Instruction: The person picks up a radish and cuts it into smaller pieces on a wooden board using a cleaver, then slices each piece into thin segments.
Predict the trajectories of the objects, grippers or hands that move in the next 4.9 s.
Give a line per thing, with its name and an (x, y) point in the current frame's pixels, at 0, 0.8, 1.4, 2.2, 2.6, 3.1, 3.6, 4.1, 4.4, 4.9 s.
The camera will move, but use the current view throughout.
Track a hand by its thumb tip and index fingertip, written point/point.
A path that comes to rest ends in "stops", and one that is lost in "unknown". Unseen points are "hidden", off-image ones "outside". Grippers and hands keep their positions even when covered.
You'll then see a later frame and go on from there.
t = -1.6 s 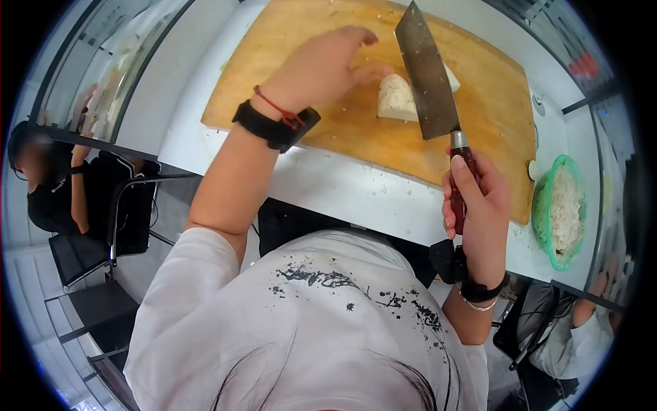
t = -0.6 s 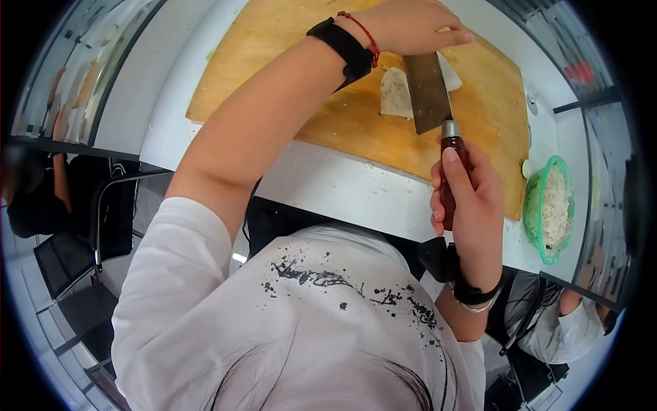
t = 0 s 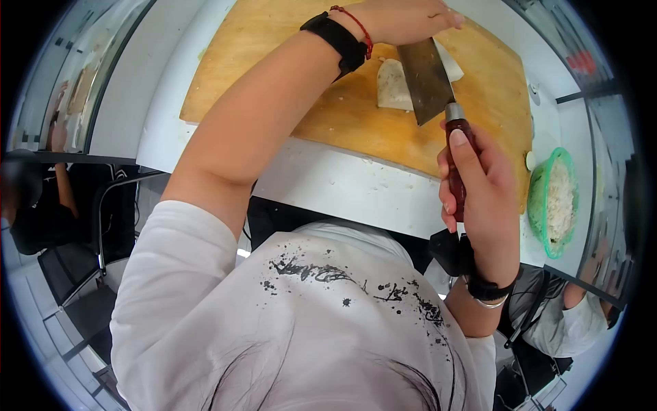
cleaver with red-brown handle: (429, 86) (422, 94) (417, 95) (515, 99) (506, 128) (506, 127) (511, 134) (503, 127) stops
white radish wedge with speckled skin: (392, 85) (392, 85) (392, 85) (392, 85) (394, 90) (390, 74) (366, 45) (309, 17) stops
narrow white radish wedge: hidden hidden hidden (431, 82) (429, 91) (433, 83) (408, 52) (363, 13) stops
large white radish chunk: (451, 65) (451, 65) (451, 65) (451, 65) (451, 65) (451, 65) (451, 65) (450, 68) (437, 80) (441, 64)
left hand: (448, 22)/(449, 24) (448, 29)/(446, 32) (444, 36)/(438, 35) (419, 59)/(441, 38) (392, 105)/(434, 87) (399, 100)/(432, 73) (389, 66)/(405, 37) (429, 81)/(457, 57) (435, 84)/(430, 66) (428, 72)/(437, 49)
right hand: (455, 126)/(443, 141) (434, 128)/(430, 152) (423, 136)/(421, 154) (538, 170)/(517, 160) (523, 192)/(506, 184) (519, 190)/(506, 190) (521, 194)/(507, 200) (513, 184)/(499, 180) (512, 185)/(497, 179) (507, 186)/(496, 179)

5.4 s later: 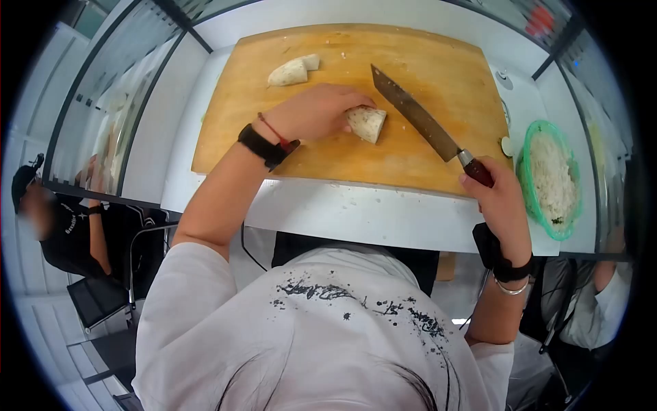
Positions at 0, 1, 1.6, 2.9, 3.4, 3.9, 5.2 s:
cleaver with red-brown handle: (424, 123) (372, 105) (364, 101) (374, 109) (375, 111) (377, 107) (454, 123)
flat white radish slab: hidden hidden hidden hidden hidden (341, 108) (363, 83)
left hand: (349, 123)/(370, 106) (339, 63)/(332, 68) (333, 68)/(334, 81) (340, 74)/(336, 83) (344, 76)/(334, 86) (322, 42)/(320, 33) (363, 86)/(366, 72)
right hand: (463, 172)/(472, 174) (416, 117)/(451, 127) (397, 104)/(435, 109) (411, 121)/(438, 127) (411, 126)/(435, 130) (423, 127)/(444, 140) (485, 171)/(479, 182)

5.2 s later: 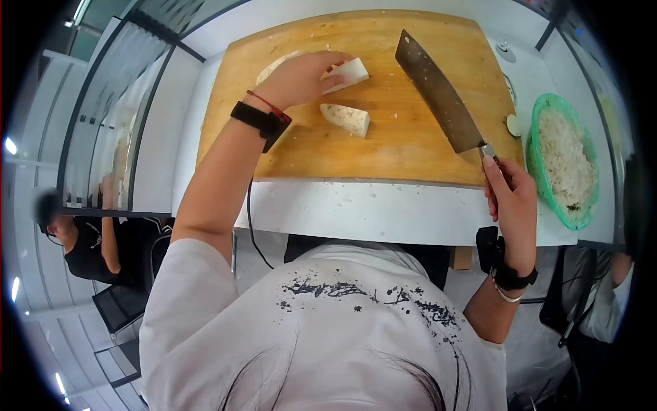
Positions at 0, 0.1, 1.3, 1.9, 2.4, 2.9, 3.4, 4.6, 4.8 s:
cleaver with red-brown handle: (447, 106) (445, 107) (409, 114) (400, 112) (369, 56) (365, 63) (366, 67) (356, 38) (355, 52)
large white radish chunk: (346, 119) (346, 119) (350, 120) (356, 116) (352, 79) stops
flat white radish slab: (347, 74) (351, 72) (266, 94) stops
left hand: (346, 77)/(349, 62) (349, 85)/(352, 59) (331, 128)/(328, 110) (337, 116)/(323, 109) (335, 81)/(322, 76) (330, 77)/(329, 69) (319, 80)/(322, 77) (326, 74)/(324, 71) (327, 72)/(325, 69)
right hand: (486, 157)/(481, 169) (485, 159)/(479, 171) (438, 176)/(437, 175) (427, 169)/(428, 152) (395, 101)/(403, 71) (395, 111)/(394, 75) (395, 111)/(399, 81) (388, 73)/(395, 54) (386, 87)/(393, 65)

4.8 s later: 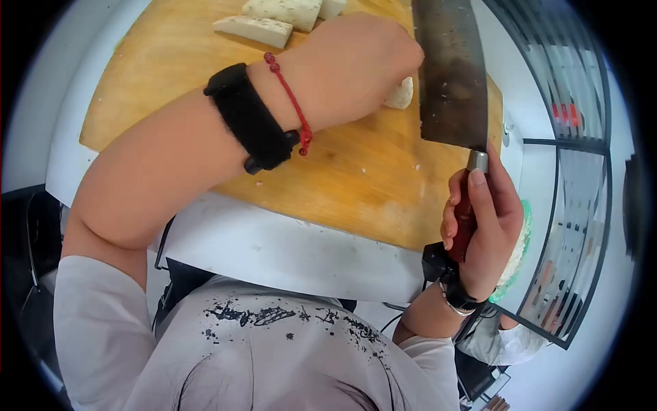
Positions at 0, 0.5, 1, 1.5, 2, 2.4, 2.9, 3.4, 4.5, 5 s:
cleaver with red-brown handle: (453, 84) (450, 89) (447, 99) (439, 90) (434, 71) (466, 74) (444, 81) (437, 88) (441, 74) (442, 79)
right hand: (474, 173)/(478, 136) (471, 178)/(475, 140) (469, 187)/(475, 145) (462, 164)/(458, 128) (442, 119)/(441, 92) (483, 147)/(482, 115) (466, 156)/(465, 121) (460, 162)/(457, 126) (462, 149)/(460, 116) (466, 154)/(463, 120)

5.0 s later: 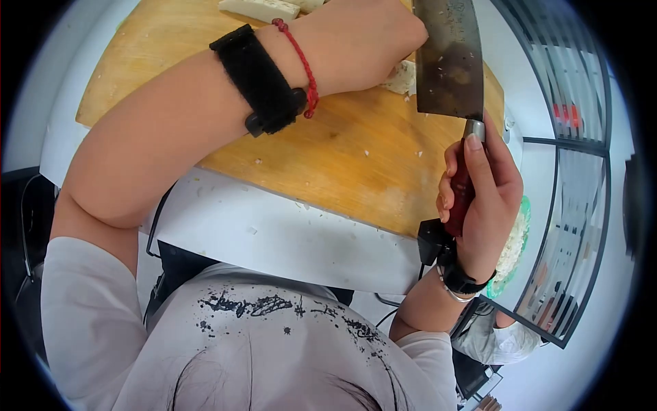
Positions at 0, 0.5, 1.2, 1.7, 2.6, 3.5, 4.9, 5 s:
cleaver with red-brown handle: (449, 64) (450, 75) (463, 51) (447, 64) (448, 65) (437, 51) (433, 63) (431, 57)
right hand: (473, 138)/(469, 107) (480, 155)/(473, 120) (478, 121)/(475, 92) (471, 138)/(465, 104) (476, 138)/(469, 108) (439, 90)/(436, 69) (455, 115)/(443, 91) (447, 108)/(438, 83)

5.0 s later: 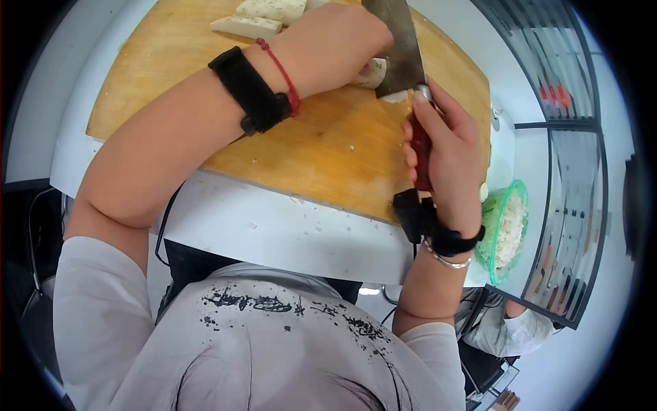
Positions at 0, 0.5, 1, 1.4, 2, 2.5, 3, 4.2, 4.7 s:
cleaver with red-brown handle: (400, 53) (417, 45) (413, 54) (414, 60) (403, 48) (422, 51) (418, 53) (414, 46) (410, 56)
left hand: (365, 53)/(360, 51) (365, 57)/(360, 51) (363, 57)/(354, 54) (364, 55)/(357, 50) (361, 56)/(354, 51) (352, 69)/(334, 62) (352, 67)/(331, 60) (344, 62)/(336, 62) (342, 63)/(335, 61)
right hand: (419, 96)/(411, 77) (443, 103)/(436, 79) (439, 112)/(436, 85) (444, 117)/(437, 92) (423, 90)/(417, 75) (448, 107)/(443, 81) (442, 108)/(440, 84) (444, 103)/(435, 82) (441, 110)/(430, 87)

